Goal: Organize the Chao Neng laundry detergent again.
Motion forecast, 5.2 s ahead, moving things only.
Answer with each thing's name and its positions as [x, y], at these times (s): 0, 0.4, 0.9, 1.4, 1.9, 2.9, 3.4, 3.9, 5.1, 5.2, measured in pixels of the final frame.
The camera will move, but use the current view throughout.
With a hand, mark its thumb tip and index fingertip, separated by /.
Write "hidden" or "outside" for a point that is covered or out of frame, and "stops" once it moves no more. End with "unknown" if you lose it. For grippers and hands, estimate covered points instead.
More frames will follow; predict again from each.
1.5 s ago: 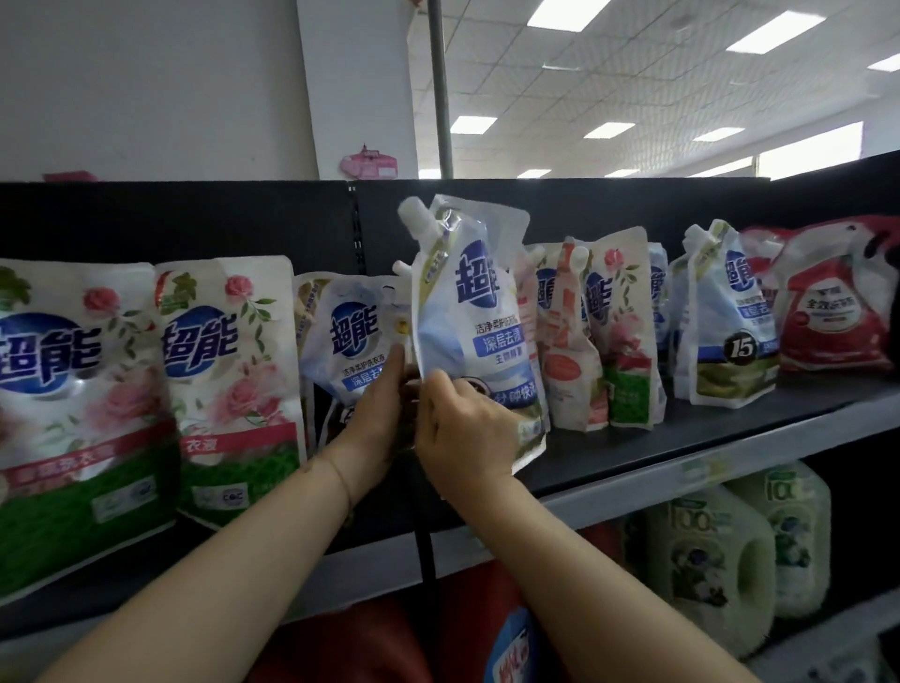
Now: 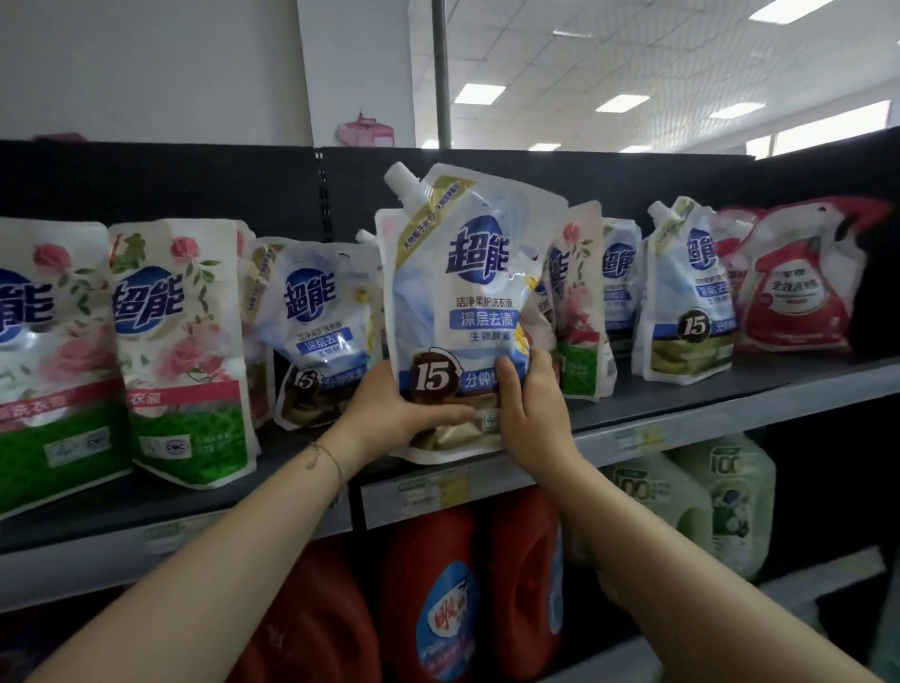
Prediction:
blue and white detergent pouch: [464, 313] [654, 271] [760, 257] [751, 292] [679, 292] stops
blue and white detergent pouch: [318, 335] [318, 335] [318, 335] [318, 335] [318, 335] [318, 335] [318, 335] [319, 325] [297, 296] [294, 295]
left hand: [473, 419]/[461, 363] [653, 373]/[638, 320] [764, 338]/[725, 305] [786, 356]/[741, 319] [685, 356]/[635, 316] [604, 392]/[588, 381] [388, 401]/[355, 379] [317, 339]/[285, 349] [302, 278]/[280, 290] [298, 274]/[272, 284]
right hand: [500, 355]/[504, 355] [694, 313]/[687, 311] [794, 292]/[787, 289] [754, 355]/[782, 280] [668, 378]/[725, 282] [634, 395]/[629, 382] [413, 411]/[408, 390] [336, 420]/[340, 390] [339, 344]/[352, 374] [339, 341]/[340, 375]

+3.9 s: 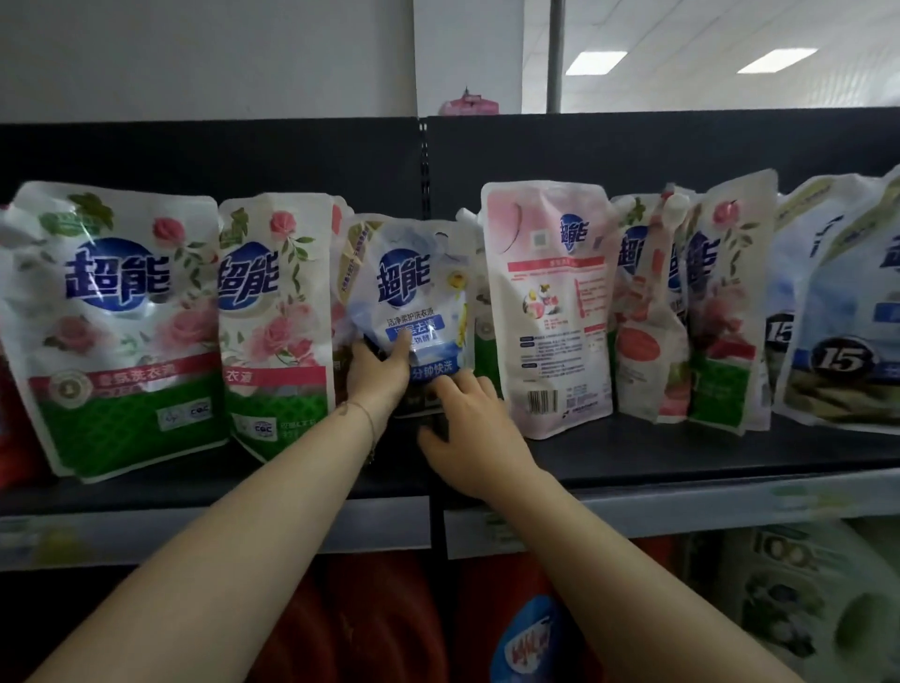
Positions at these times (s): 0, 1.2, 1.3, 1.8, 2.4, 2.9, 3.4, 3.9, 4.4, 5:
blue and white detergent pouch: [865, 310] [865, 310] [865, 310] [865, 310] [865, 310] [865, 310] [865, 310] [865, 310] [877, 295] [873, 296]
blue and white detergent pouch: [411, 313] [390, 282] [386, 281] [536, 262] outside outside outside outside outside outside
left hand: [407, 329]/[375, 335] [397, 262]/[373, 275] [393, 257]/[365, 268] [549, 233]/[506, 229] outside outside outside outside outside outside
right hand: [421, 422]/[428, 388] [432, 341]/[442, 371] [432, 338]/[429, 371] [596, 321]/[572, 340] outside outside outside outside outside outside

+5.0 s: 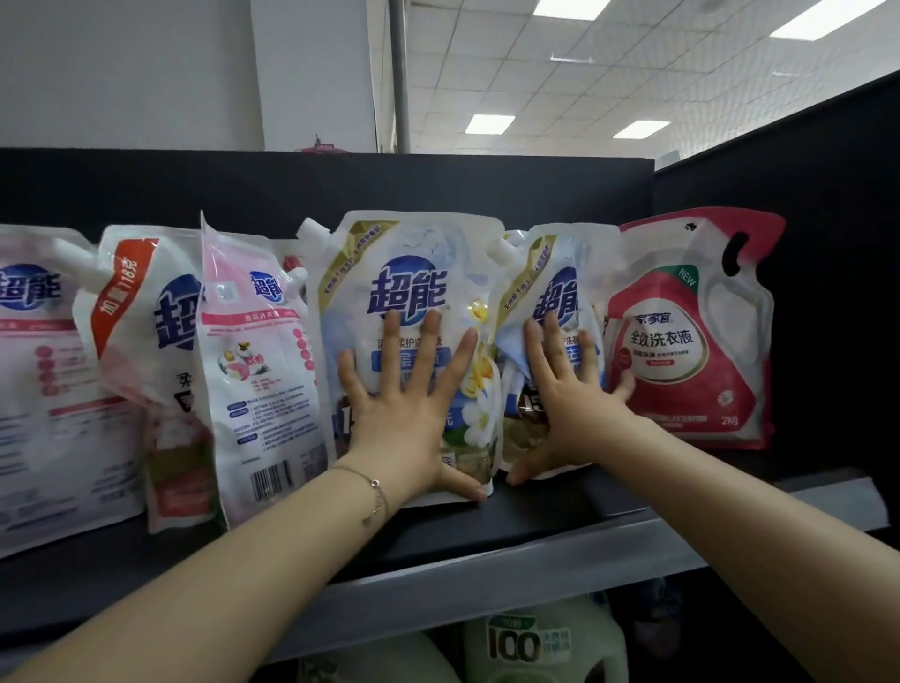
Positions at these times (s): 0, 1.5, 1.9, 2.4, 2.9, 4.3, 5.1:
blue and white detergent pouch: [555, 345] [576, 344] [576, 339] [576, 339] hidden hidden hidden
rose-print detergent pouch with green base: [59, 387] [59, 387] [59, 387] [59, 387] [21, 385] [44, 369] [33, 368]
left hand: [497, 488]/[464, 327] [531, 468]/[543, 396] [502, 467]/[498, 455] [83, 482]/[58, 504] outside outside/[13, 444] [49, 388]/[67, 388]
right hand: [498, 479]/[530, 320] [523, 245]/[552, 226] [443, 281]/[454, 267] [109, 436]/[145, 438] outside/[9, 432] outside/[109, 401] [39, 471]/outside

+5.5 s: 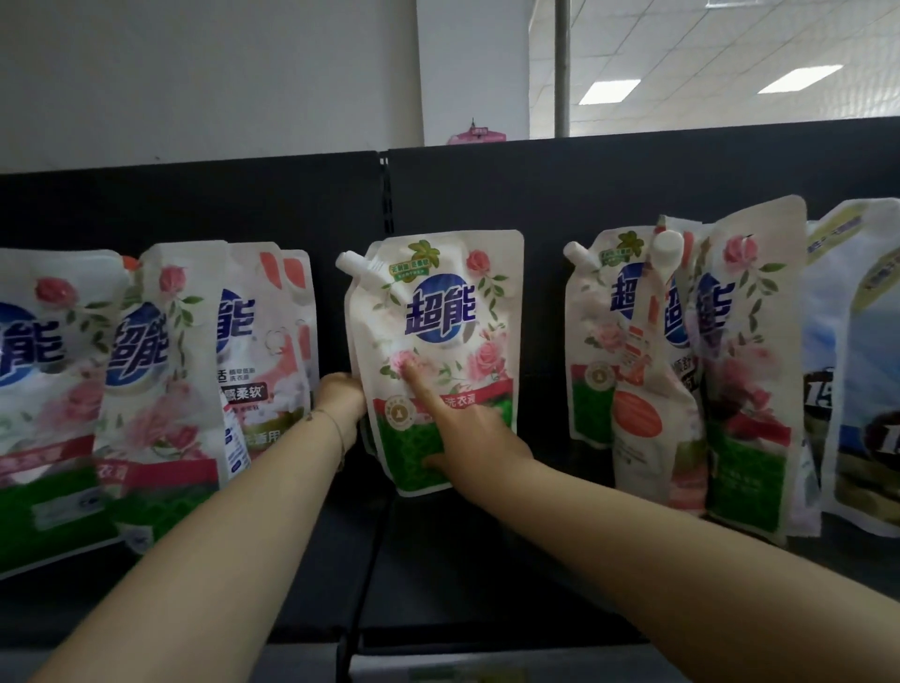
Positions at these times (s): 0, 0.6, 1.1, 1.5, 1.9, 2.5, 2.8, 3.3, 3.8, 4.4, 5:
rose-print detergent pouch with green base: [162, 394] [162, 394] [162, 394] [242, 402] [411, 382] [417, 375] [423, 373] [436, 368] [439, 365] [464, 358] [464, 358]
rose-print detergent pouch with green base: [45, 401] [45, 401] [45, 401] [45, 401] [45, 401] [45, 401] [45, 401] [45, 401] [45, 401] [45, 401] [26, 399]
left hand: [363, 380]/[376, 385] [370, 422]/[361, 427] [158, 516]/[137, 559] [239, 507]/[186, 506] [418, 499]/[383, 459] [427, 476]/[341, 427] [413, 449]/[322, 436] [412, 462]/[358, 441] [407, 448]/[340, 433] [20, 502]/outside [4, 465]/outside
right hand: [427, 453]/[407, 356] [418, 429]/[403, 380] [194, 526]/[246, 531] [327, 494]/[334, 519] [495, 464]/[497, 483] [465, 460]/[490, 458] [474, 454]/[507, 469] [491, 451]/[516, 443] [453, 512]/[446, 477] [442, 510]/[455, 495] [221, 528]/[246, 521]

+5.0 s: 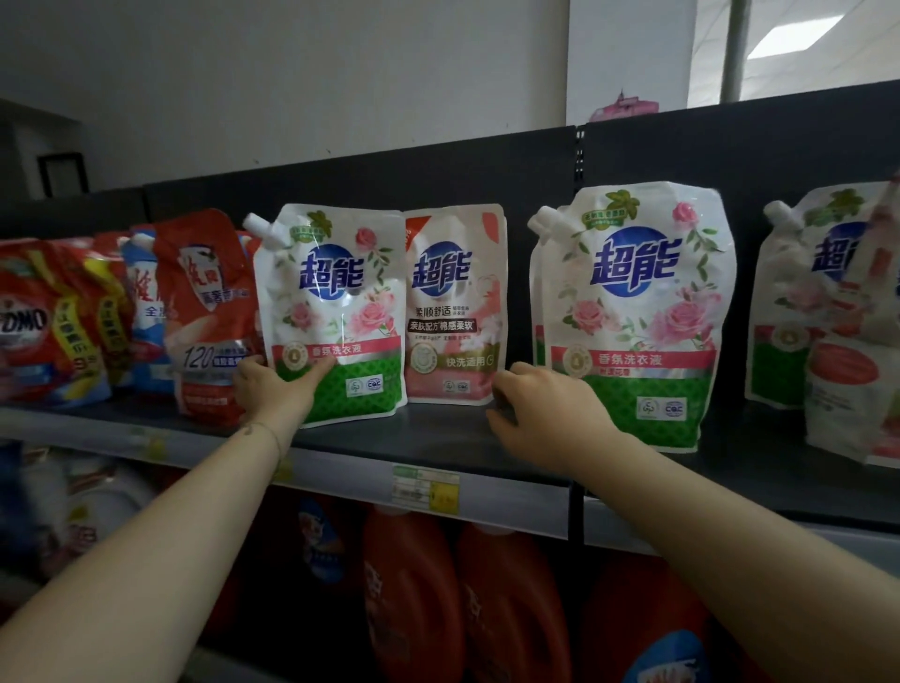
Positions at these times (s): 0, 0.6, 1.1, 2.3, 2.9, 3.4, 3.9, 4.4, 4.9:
rose-print detergent pouch with green base: [335, 313] [355, 320] [491, 322] [640, 315] stops
pink and white detergent pouch with red corner stripe: [861, 345] [861, 345] [861, 345] [861, 345] [861, 345] [861, 345] [844, 314] [822, 318] [850, 328]
left hand: [336, 350]/[272, 362] [352, 373]/[342, 362] [469, 386]/[441, 338] [621, 453]/[634, 311] [697, 382]/[635, 357] outside/[842, 340] [847, 389]/[814, 358] [799, 376]/[785, 360] [877, 389]/[846, 358]
right hand: [486, 400]/[500, 398] [449, 415]/[455, 393] [520, 400]/[560, 352] [645, 455]/[659, 314] [712, 396]/[693, 338] outside outside outside outside/[899, 342]

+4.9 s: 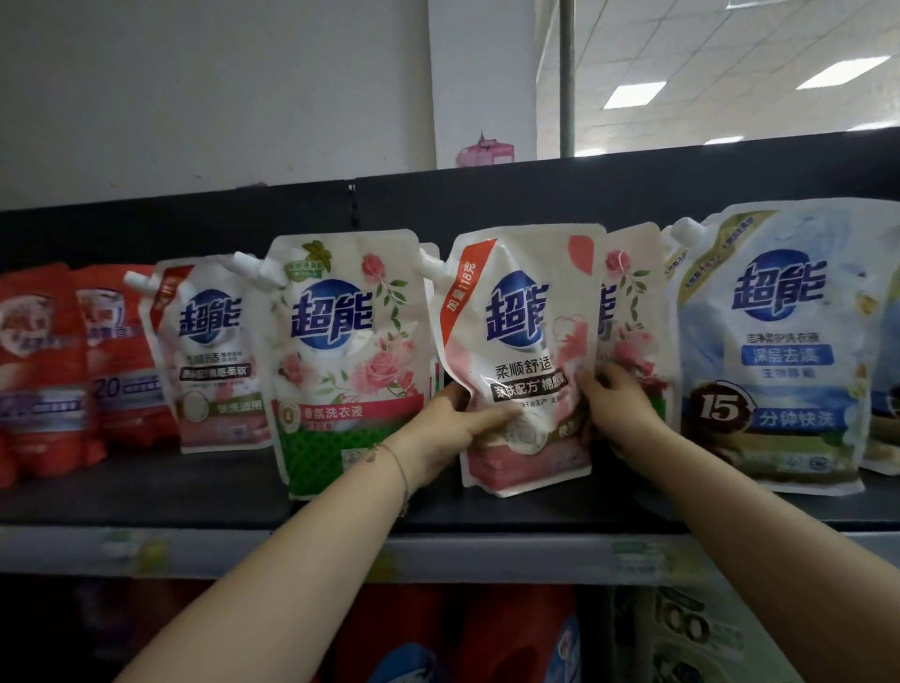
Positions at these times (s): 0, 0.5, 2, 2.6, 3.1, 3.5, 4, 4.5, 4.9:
pink and white detergent pouch with red corner stripe: [520, 359] [490, 320] [194, 333] [216, 368] [195, 372] stops
rose-print detergent pouch with green base: [524, 328] [524, 328] [524, 328] [524, 328] [524, 328] [524, 328] [524, 328] [551, 327] [547, 327]
left hand: [519, 411]/[510, 386] [477, 381]/[477, 363] [163, 362]/[150, 358] [165, 393]/[109, 393] [223, 371]/[208, 364] [438, 414]/[434, 399] [568, 417]/[547, 393] [569, 355]/[507, 357] [580, 378]/[506, 361]
right hand: [576, 363]/[570, 366] [594, 320]/[584, 345] [161, 374]/[224, 350] [190, 428]/[258, 373] [208, 403]/[230, 414] [460, 421]/[481, 435] [643, 407]/[651, 370] [627, 436]/[632, 409] [626, 437]/[633, 412]

